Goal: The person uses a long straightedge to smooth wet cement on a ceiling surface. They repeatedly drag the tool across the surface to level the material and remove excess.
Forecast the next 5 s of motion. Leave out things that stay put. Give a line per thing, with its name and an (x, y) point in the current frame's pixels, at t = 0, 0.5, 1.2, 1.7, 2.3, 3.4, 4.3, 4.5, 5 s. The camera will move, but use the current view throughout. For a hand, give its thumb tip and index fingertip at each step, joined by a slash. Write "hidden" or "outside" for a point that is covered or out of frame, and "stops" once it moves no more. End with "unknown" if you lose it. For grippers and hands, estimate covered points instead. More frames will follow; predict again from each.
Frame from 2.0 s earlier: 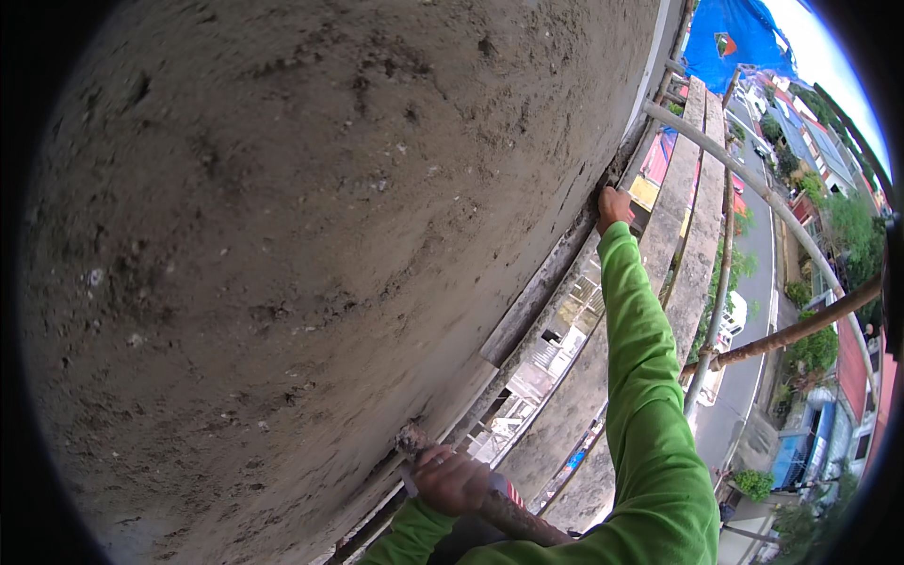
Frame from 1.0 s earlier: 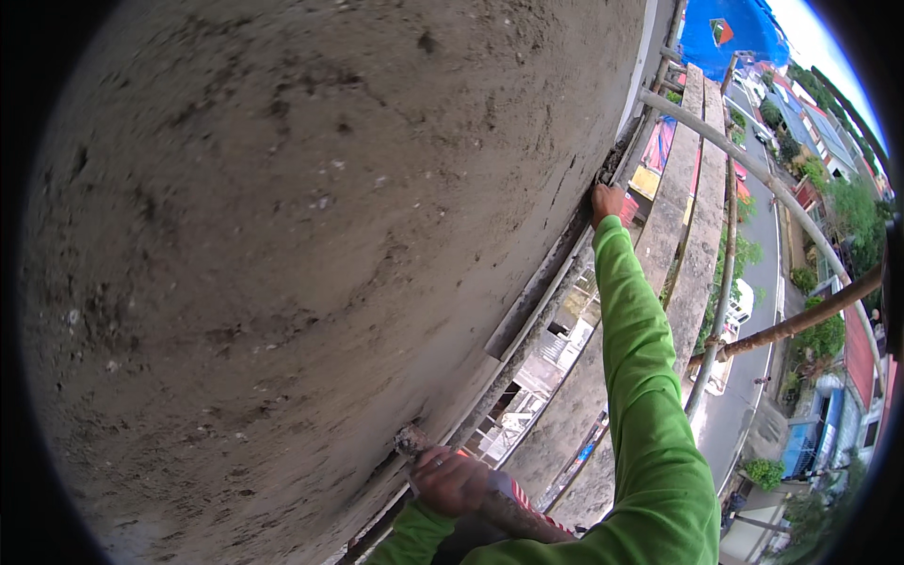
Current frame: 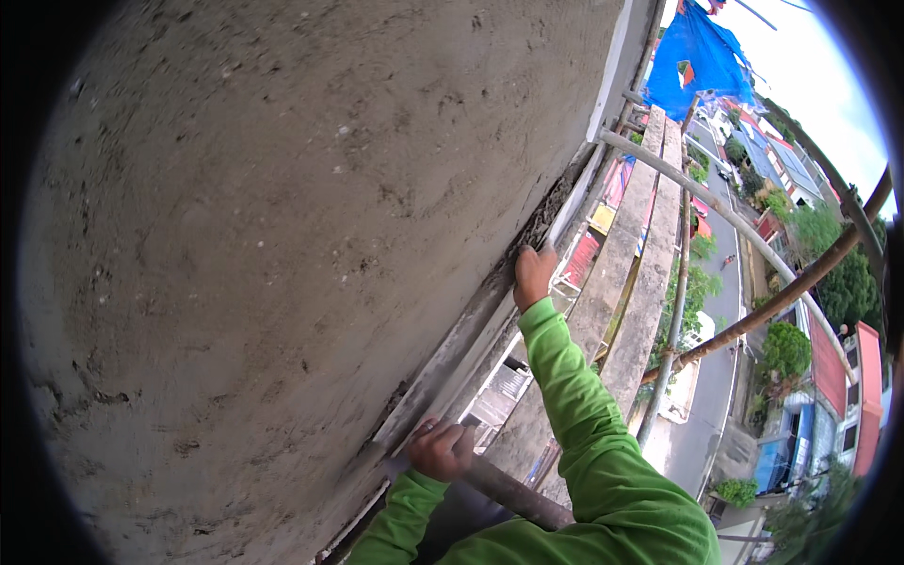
long metal straightedge: (497, 282) (552, 216) (527, 237) (491, 254) (438, 328) outside outside outside outside
left hand: (463, 427)/(457, 440) (464, 435)/(457, 442) (469, 427)/(460, 436) (468, 423)/(462, 432) (473, 421)/(466, 418) outside outside outside unknown
right hand: (524, 245)/(529, 232) (572, 184)/(570, 181) (558, 196)/(556, 188) (528, 216)/(534, 196) (484, 273)/(498, 250) (423, 560)/(408, 534) outside outside outside

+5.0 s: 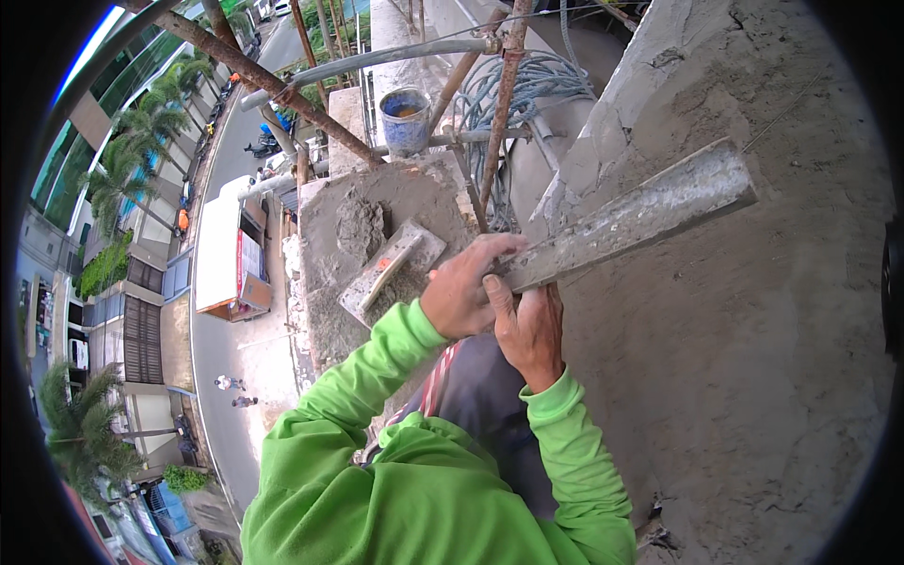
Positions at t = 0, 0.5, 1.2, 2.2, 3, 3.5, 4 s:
long metal straightedge: (544, 263) (590, 308) (679, 468) outside outside outside outside
left hand: (513, 298)/(513, 242) (492, 339)/(488, 295) (504, 355)/(508, 322) outside/(655, 561) (624, 555)/(622, 555) (609, 528)/(609, 527) (623, 563)/(624, 559)
right hand: (490, 284)/(521, 249) (570, 295)/(572, 291) (761, 482)/(739, 469) outside outside outside outside

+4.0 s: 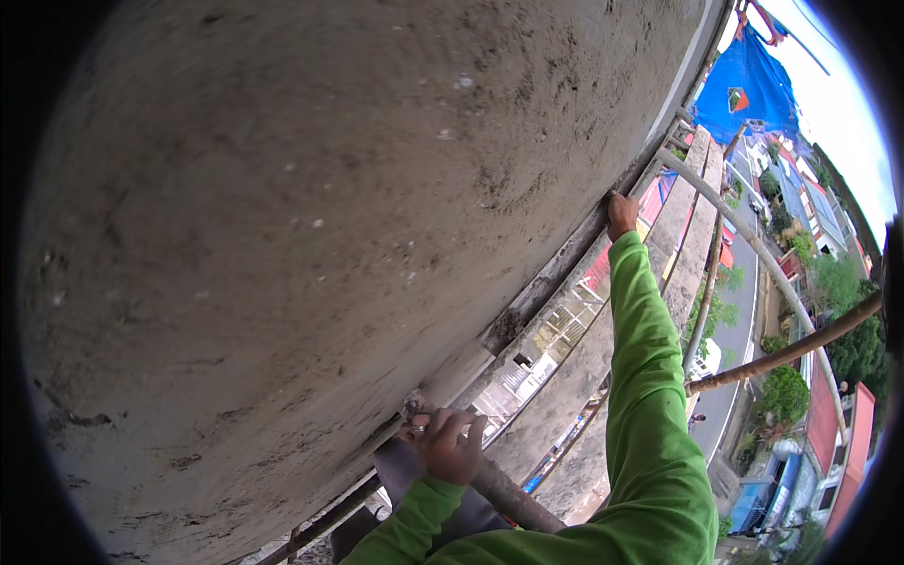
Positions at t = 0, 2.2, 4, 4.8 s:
long metal straightedge: (588, 230) outside outside outside
left hand: (479, 420)/(472, 422) outside unknown
right hand: (608, 193)/(609, 198) outside outside outside

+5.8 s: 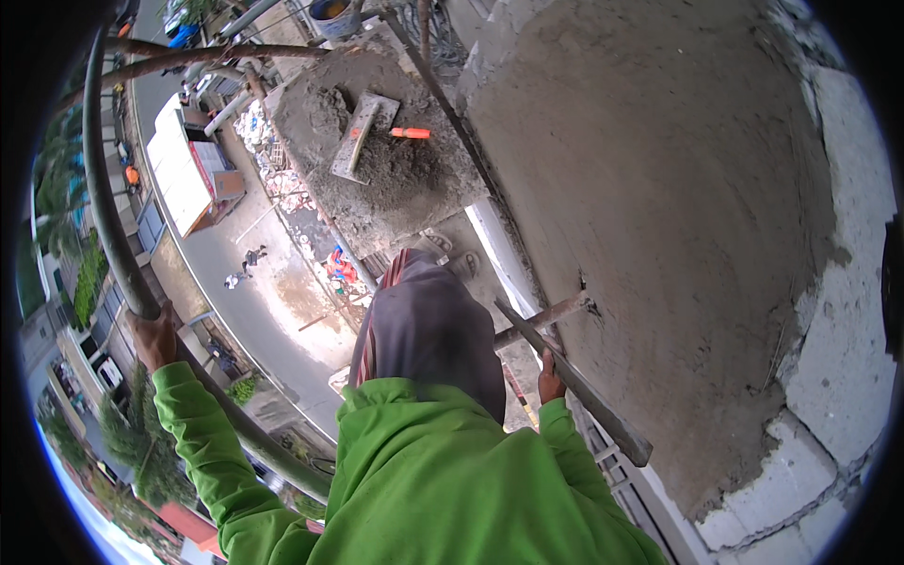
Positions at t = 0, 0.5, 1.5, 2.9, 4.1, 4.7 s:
long metal straightedge: (565, 371) (565, 419) (482, 499) (577, 486) (602, 483) (624, 481)
left hand: (165, 302)/(136, 306) (157, 299)/(137, 298) (303, 198)/(290, 181) (598, 472)/(600, 464) (608, 479)/(609, 475) (618, 485)/(616, 486)
right hand: (548, 352)/(547, 343) (562, 400)/(566, 389) (491, 507)/(491, 502) (560, 510)/(559, 498) (476, 551)/(468, 551) (485, 553)/(476, 555)

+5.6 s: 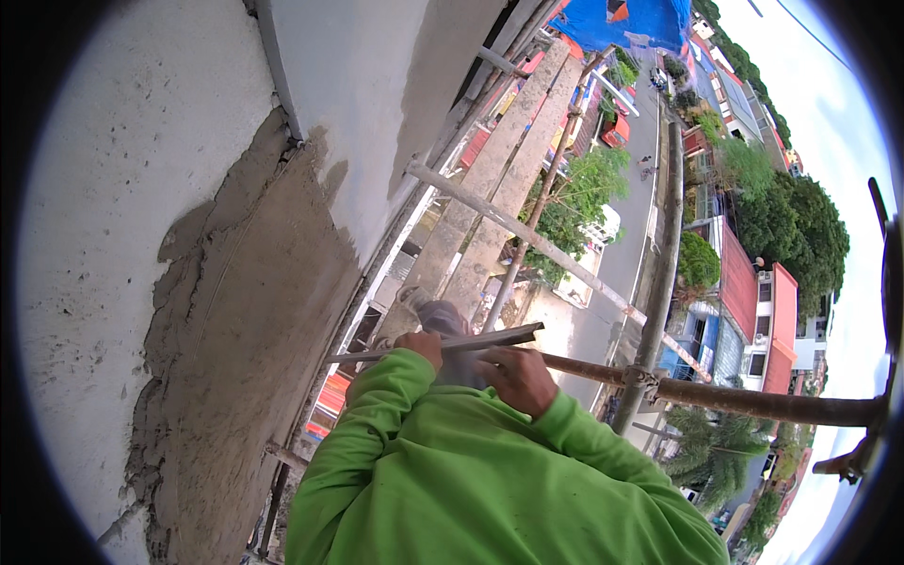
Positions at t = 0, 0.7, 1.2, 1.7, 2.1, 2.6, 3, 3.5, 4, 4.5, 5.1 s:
long metal straightedge: (421, 347) (409, 297) (405, 288) (354, 359) (341, 407) (326, 339) (308, 327) (346, 337) (362, 320) (332, 314) (315, 303)
left hand: (433, 350)/(430, 345) (424, 293)/(420, 295) (412, 281)/(410, 281) (367, 334)/(360, 334) (335, 428)/(332, 427) (296, 398)/(300, 396) (288, 367)/(294, 370) (337, 387)/(338, 388) (352, 371)/(355, 374) (318, 362)/(324, 368) (295, 347)/(303, 358)
right hand: (487, 373)/(487, 371) (394, 376)/(384, 365) (409, 344)/(398, 340) (433, 293)/(432, 290) (418, 195)/(430, 201) (401, 194)/(395, 191) (383, 191)/(377, 190) (378, 192)/(373, 193) (387, 178)/(378, 182) (383, 178)/(376, 183) (386, 173)/(381, 177)

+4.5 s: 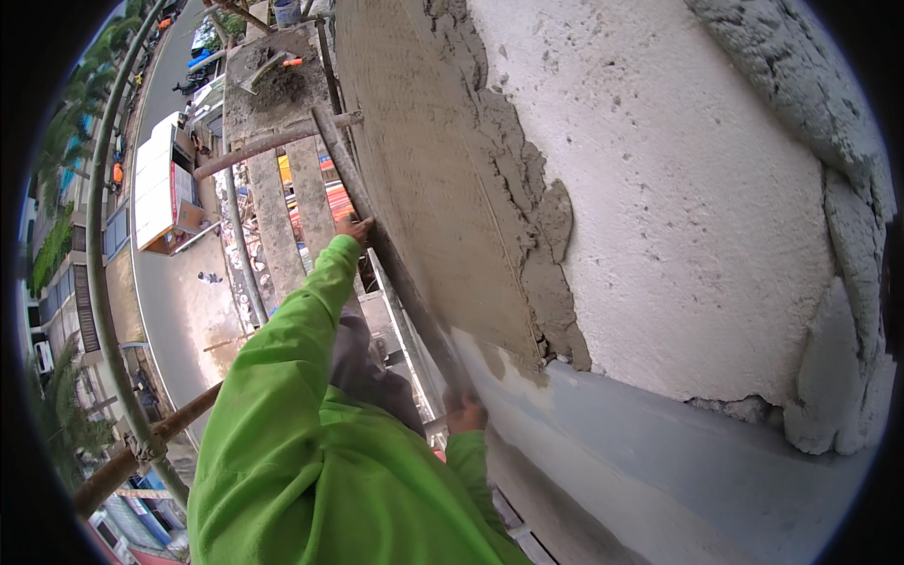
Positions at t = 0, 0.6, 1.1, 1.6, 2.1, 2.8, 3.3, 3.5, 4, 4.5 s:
long metal straightedge: (393, 266) (413, 258) (404, 254) (395, 190) (384, 218) (392, 231) (391, 225) (392, 227) (401, 279) (402, 259)
left hand: (369, 220)/(361, 220) (396, 212)/(383, 210) (392, 216)/(380, 219) (380, 147)/(368, 150) (372, 177)/(363, 175) (378, 182)/(370, 178) (375, 172)/(368, 165) (375, 171)/(369, 165) (385, 239)/(375, 234) (386, 214)/(375, 208)
right hand: (469, 390)/(470, 381) (472, 394)/(471, 387) (470, 410)/(473, 407) (468, 371)/(463, 366) (465, 378)/(459, 375) (453, 369)/(455, 367) (449, 361)/(451, 359) (449, 358)/(453, 356) (460, 405)/(468, 398) (473, 407)/(474, 402)

